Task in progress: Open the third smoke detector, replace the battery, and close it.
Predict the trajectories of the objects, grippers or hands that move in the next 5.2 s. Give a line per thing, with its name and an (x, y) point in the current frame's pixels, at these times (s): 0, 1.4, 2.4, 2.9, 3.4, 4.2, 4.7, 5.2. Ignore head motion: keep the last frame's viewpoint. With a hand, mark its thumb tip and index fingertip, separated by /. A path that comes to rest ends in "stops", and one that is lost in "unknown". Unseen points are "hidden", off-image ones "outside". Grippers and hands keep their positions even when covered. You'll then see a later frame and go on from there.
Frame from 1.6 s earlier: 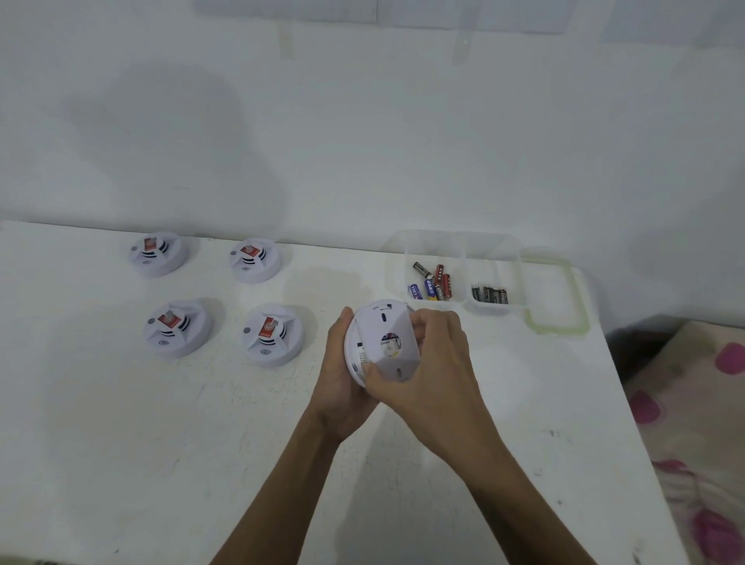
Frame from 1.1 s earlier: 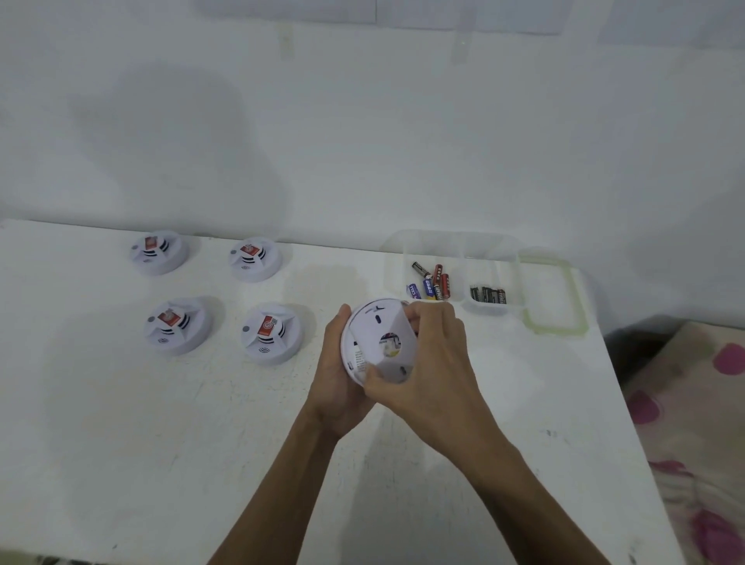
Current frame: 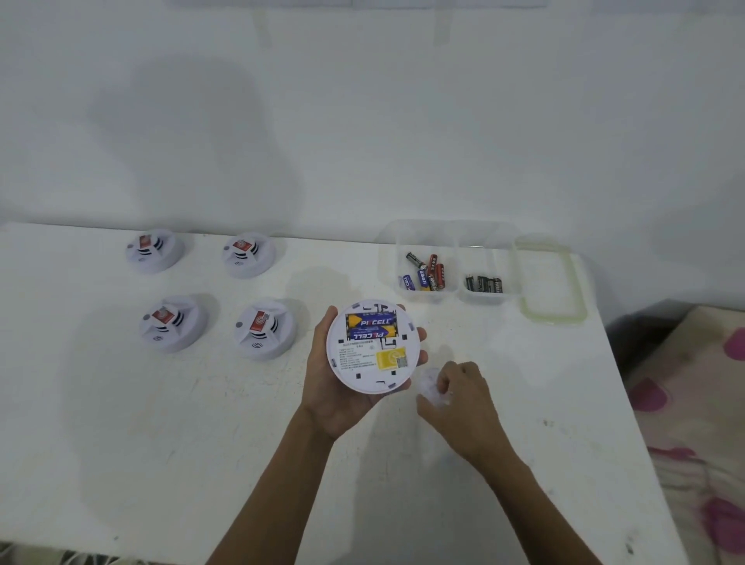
round white smoke detector: (372, 346) (376, 355) (378, 363) (382, 368) (387, 352) (374, 335) (370, 335) (363, 334)
white plastic mounting plate: (433, 386) hidden (446, 411) stops
pair of blue and yellow batteries: (371, 325) (380, 336) (378, 336) (411, 303) (444, 270) (477, 284) hidden hidden
pair of black batteries: (421, 267) (421, 267) (421, 267) (421, 267) (421, 267) (421, 267) (421, 267) (408, 256)
left hand: (362, 314)/(419, 323) (343, 330)/(391, 325) (352, 322)/(389, 312) (338, 337)/(355, 312) (364, 314)/(414, 324) (360, 303)/(408, 314) (352, 300)/(400, 307) (347, 302)/(396, 309)
right hand: (420, 393)/(439, 392) (388, 340)/(404, 331) (392, 341)/(376, 331) (386, 350)/(370, 338) (420, 277)/(424, 258) (479, 258)/(478, 253) (425, 271)/(424, 262) (421, 242)/(425, 247)

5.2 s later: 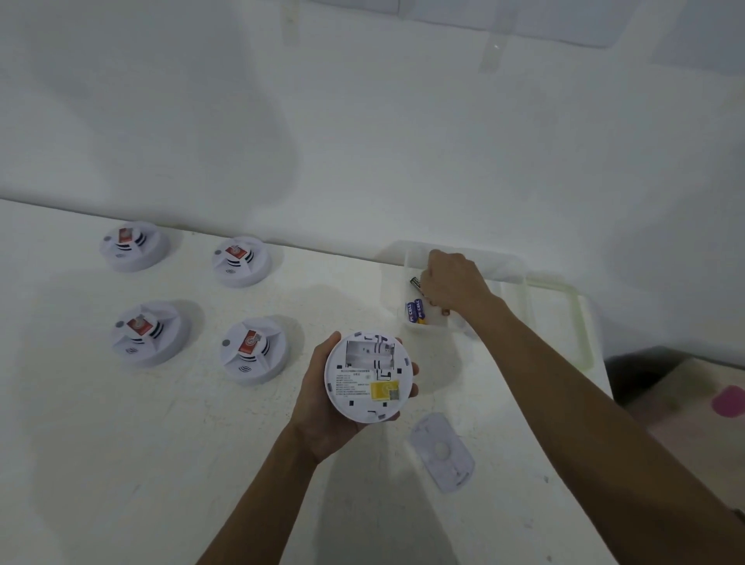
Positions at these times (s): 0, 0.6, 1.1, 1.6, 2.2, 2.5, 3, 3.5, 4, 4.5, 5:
round white smoke detector: (369, 376) (362, 372) (364, 375) (372, 406) (366, 410) (331, 413) (267, 383) (239, 378) (223, 374) (222, 377) (229, 383)
pair of black batteries: (417, 284) (414, 283) (439, 275) (407, 373) (380, 374) (348, 372) (280, 358) (235, 355) (224, 351) (232, 355) (228, 364)
left hand: (355, 340)/(405, 350) (351, 337)/(401, 346) (354, 340)/(403, 351) (346, 383)/(391, 372) (337, 367)/(390, 370) (305, 369)/(358, 372) (242, 338)/(298, 343) (219, 341)/(263, 349) (202, 337)/(256, 347) (202, 340)/(255, 347) (207, 339)/(270, 360)
right hand: (432, 271)/(437, 277) (427, 286)/(425, 281) (428, 274)/(426, 265) (394, 369)/(395, 355) (381, 400)/(357, 384) (356, 396)/(327, 370) (290, 374)/(284, 350) (239, 366)/(250, 351) (206, 376)/(238, 366) (214, 381)/(237, 367) (310, 394)/(313, 380)

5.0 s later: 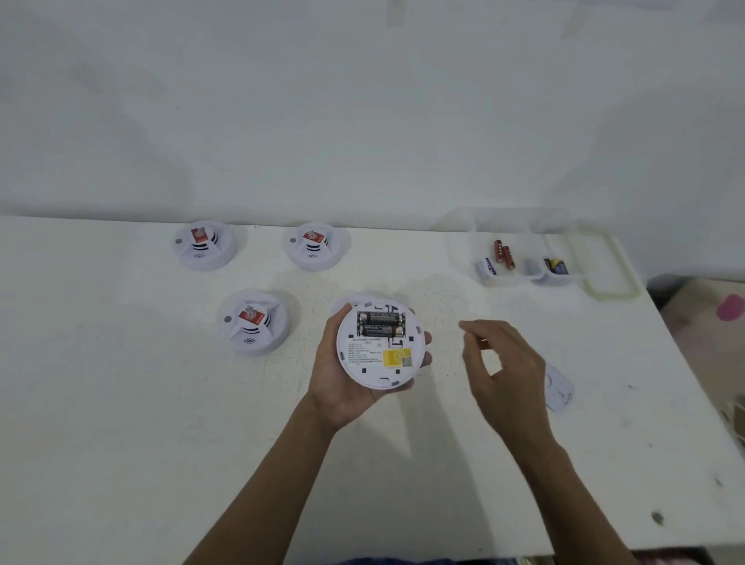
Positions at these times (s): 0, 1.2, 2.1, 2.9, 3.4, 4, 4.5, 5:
round white smoke detector: (381, 344) (379, 350) (361, 340) (362, 338) (363, 336) (363, 332) (365, 324) (364, 322)
white plastic mounting plate: (556, 388) (472, 347) (376, 330) (376, 333) (375, 333) (374, 330) (374, 322) (372, 319)
left hand: (353, 309)/(411, 319) (368, 317)/(420, 327) (339, 312)/(378, 306) (337, 312)/(381, 304) (336, 308)/(374, 302) (330, 309)/(378, 298) (331, 299)/(380, 290) (328, 295)/(375, 284)
right hand: (472, 335)/(465, 325) (463, 330)/(477, 343) (364, 353)/(372, 321) (353, 357)/(372, 318) (346, 353)/(372, 315) (350, 345)/(373, 313) (357, 339)/(380, 307) (354, 342)/(382, 310)

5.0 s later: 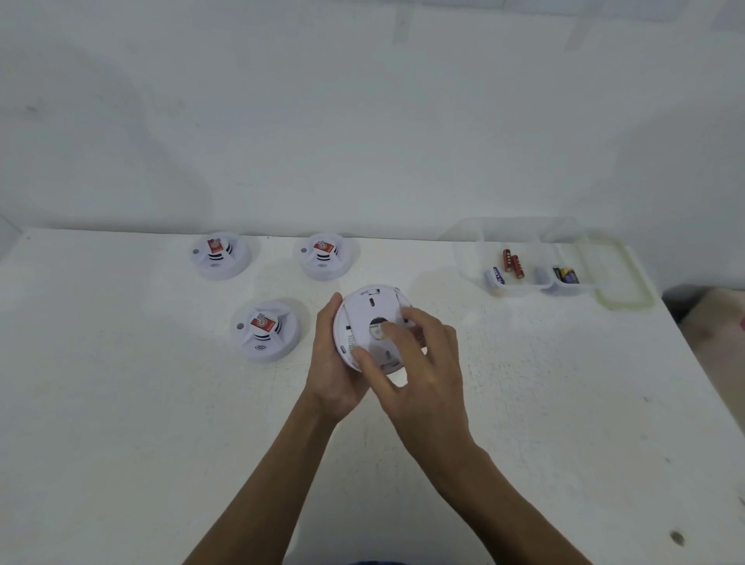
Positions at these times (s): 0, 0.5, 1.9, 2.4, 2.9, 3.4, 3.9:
round white smoke detector: (370, 330) (370, 333) (377, 326) (405, 326) stops
white plastic mounting plate: (377, 326) (377, 329) (392, 321) hidden hidden hidden hidden
left hand: (335, 303)/(381, 292) (343, 308)/(395, 307) (357, 304)/(384, 293) (372, 320)/(377, 294) (371, 322)/(375, 297) stops
right hand: (359, 348)/(387, 317) (346, 340)/(371, 312) (381, 329)/(394, 301) (429, 321)/(411, 304) (436, 318)/(419, 301) stops

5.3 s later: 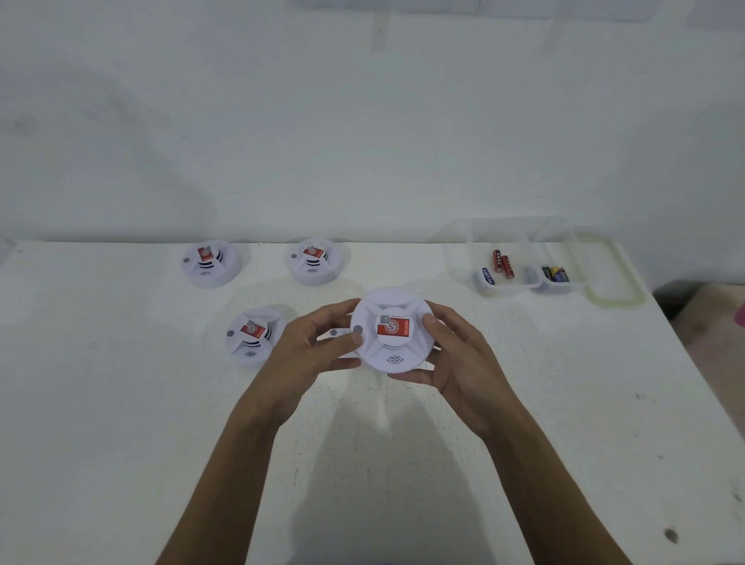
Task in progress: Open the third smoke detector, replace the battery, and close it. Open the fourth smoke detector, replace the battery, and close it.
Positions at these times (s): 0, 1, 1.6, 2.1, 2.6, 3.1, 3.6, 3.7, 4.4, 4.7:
round white smoke detector: (393, 330) (397, 321) (411, 271) (423, 250) (428, 258) stops
round white smoke detector: (314, 261) (314, 261) (314, 261) (314, 261) (314, 261) (314, 261) (318, 260) (319, 259) (344, 292) (347, 319)
white plastic mounting plate: hidden hidden hidden hidden hidden hidden hidden hidden (349, 283) (350, 310)
left hand: (362, 329)/(365, 300) (368, 318)/(370, 292) (385, 267)/(380, 250) (404, 249)/(402, 245) (410, 255)/(406, 254) (352, 231)/(353, 223) (302, 249)/(298, 260) (300, 246)/(300, 262) (321, 246)/(355, 261) (310, 278)/(370, 279)
right hand: (424, 322)/(410, 307) (426, 313)/(421, 304) (441, 267)/(440, 262) (444, 255)/(443, 245) (448, 267)/(448, 264) (395, 244)/(394, 232) (348, 264)/(344, 273) (344, 260)/(339, 262) (374, 283)/(363, 277) (352, 316)/(372, 292)

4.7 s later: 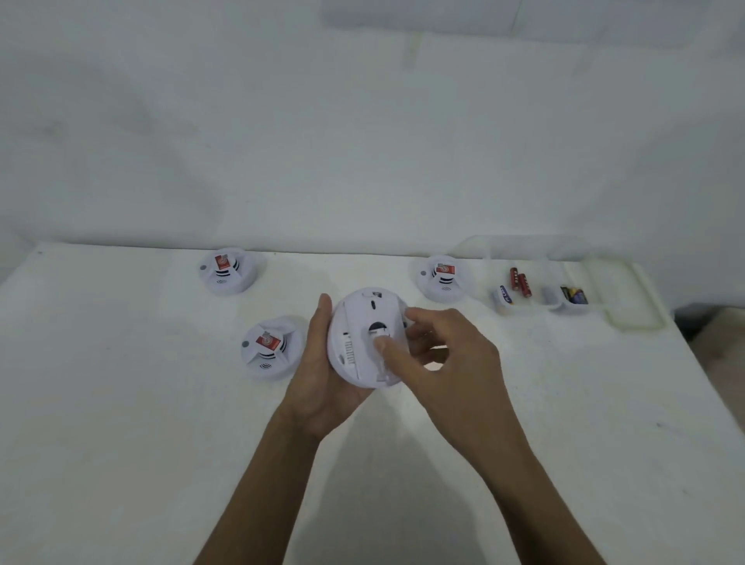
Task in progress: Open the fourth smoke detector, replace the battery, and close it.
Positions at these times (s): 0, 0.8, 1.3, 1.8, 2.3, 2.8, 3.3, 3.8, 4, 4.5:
round white smoke detector: (369, 338) (375, 351) (368, 349) (371, 356) (375, 358) (375, 359) (377, 359) (375, 356) (377, 357) (379, 367)
white plastic mounting plate: (377, 333) (388, 352) (441, 337) (471, 375) (464, 381) (474, 392) (491, 410) stops
pair of black batteries: hidden hidden (372, 336) (372, 336) (372, 336) (372, 336) (381, 340) (379, 338) (382, 339) (384, 345)
left hand: (337, 298)/(395, 299) (346, 327)/(399, 320) (349, 312)/(405, 317) (360, 318)/(421, 333) (368, 321)/(426, 334) (357, 323)/(404, 318) (362, 326)/(407, 320) (361, 329)/(404, 318) (364, 330)/(403, 320) (366, 326)/(402, 324)
right hand: (379, 339)/(398, 314) (353, 371)/(402, 319) (427, 330)/(433, 339) (458, 368)/(474, 382) (449, 386)/(466, 378) (399, 354)/(406, 354) (399, 338)/(405, 334) (392, 327)/(405, 328) (389, 331)/(409, 343) (405, 336)/(387, 330)

